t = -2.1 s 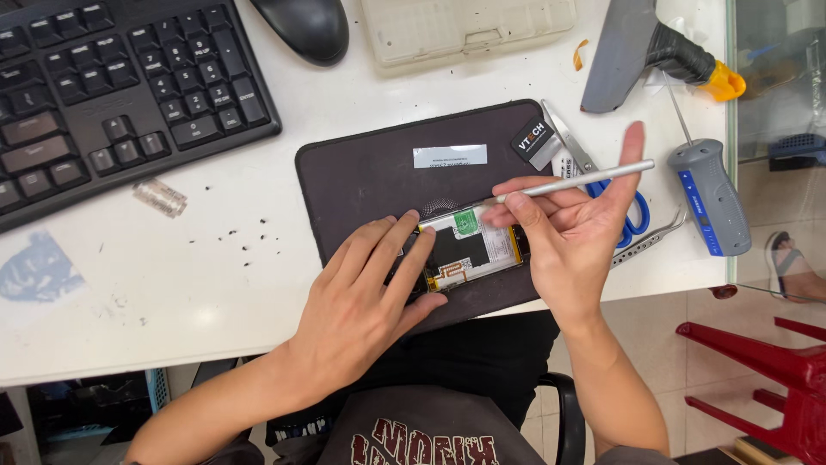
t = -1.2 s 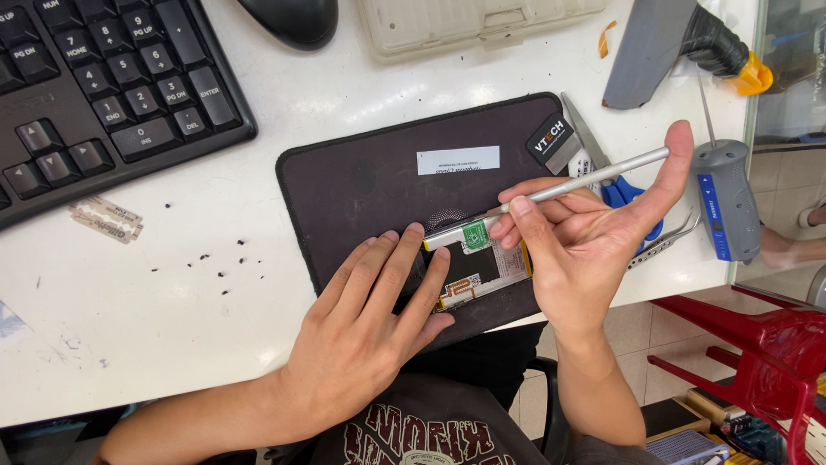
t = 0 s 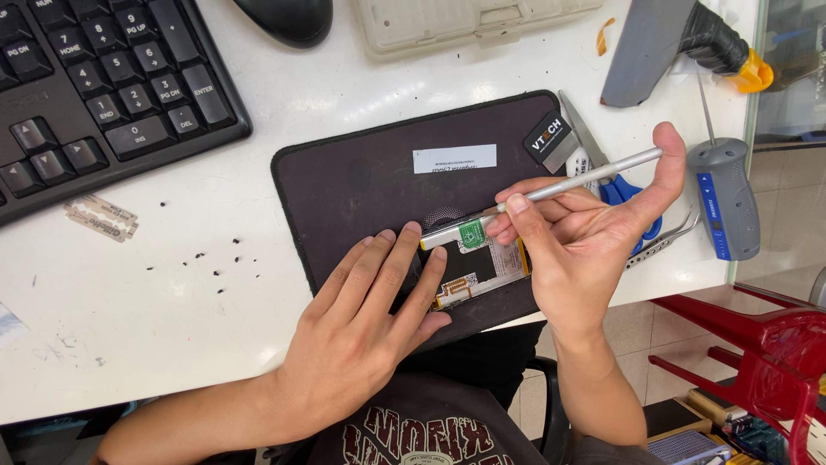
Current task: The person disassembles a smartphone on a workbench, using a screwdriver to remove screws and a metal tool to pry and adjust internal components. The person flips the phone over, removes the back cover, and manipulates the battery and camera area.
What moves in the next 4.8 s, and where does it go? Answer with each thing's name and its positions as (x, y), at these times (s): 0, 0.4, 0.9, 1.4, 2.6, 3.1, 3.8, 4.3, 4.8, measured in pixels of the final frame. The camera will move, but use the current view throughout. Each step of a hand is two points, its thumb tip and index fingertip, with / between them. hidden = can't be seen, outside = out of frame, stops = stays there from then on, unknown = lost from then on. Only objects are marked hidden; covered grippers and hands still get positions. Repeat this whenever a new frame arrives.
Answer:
right hand: (519, 194)/(646, 142) (512, 196)/(635, 137) (507, 198)/(626, 141) (516, 198)/(637, 147) (518, 197)/(636, 150) (515, 199)/(639, 155) (525, 188)/(659, 142) (533, 198)/(656, 152) (518, 186)/(655, 132)

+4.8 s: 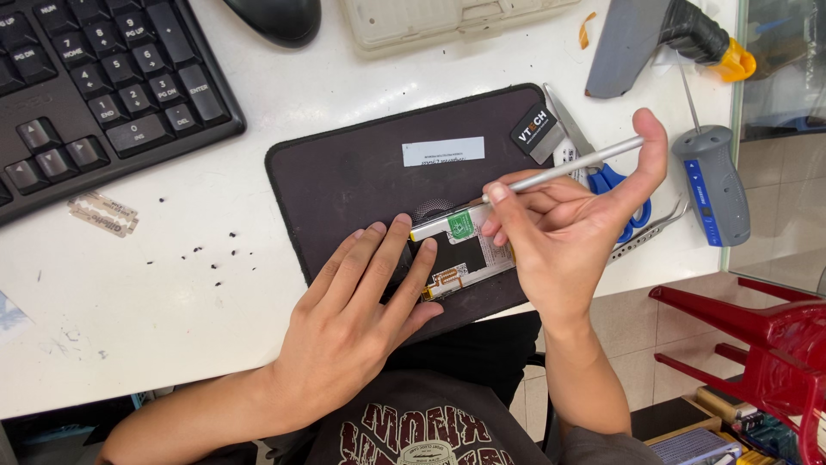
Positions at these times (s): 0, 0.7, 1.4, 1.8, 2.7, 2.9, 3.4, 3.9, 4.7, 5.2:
silver metal precision knife: (558, 172) (582, 162) (572, 158) (581, 163) (593, 156) (587, 156) (605, 152) (573, 161) stops
right hand: (505, 174)/(642, 114) (527, 174)/(664, 113) (517, 168)/(654, 104) (524, 169)/(666, 115) (537, 161)/(682, 109) (531, 167)/(672, 112) (546, 156)/(705, 110) (515, 174)/(667, 112) (522, 170)/(657, 122) (520, 167)/(656, 112)

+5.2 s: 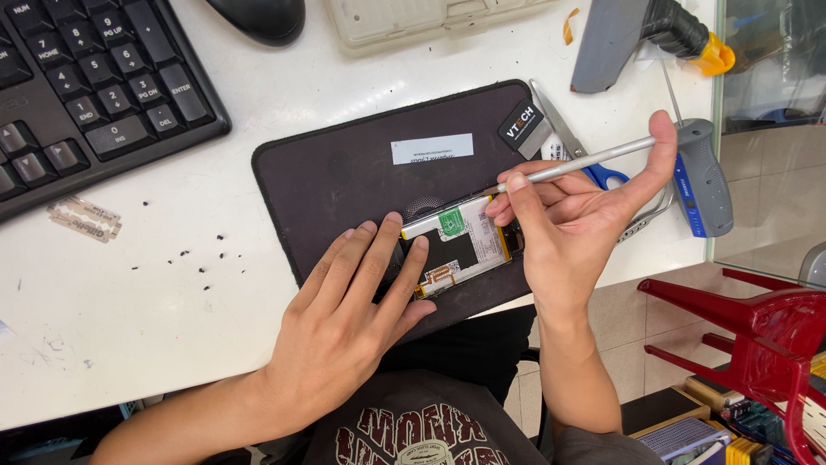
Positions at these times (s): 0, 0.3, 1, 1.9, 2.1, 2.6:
right hand: (517, 173)/(647, 124) (516, 174)/(646, 124) (529, 176)/(660, 136) (529, 177)/(658, 132) (528, 177)/(658, 133) (527, 182)/(665, 132)

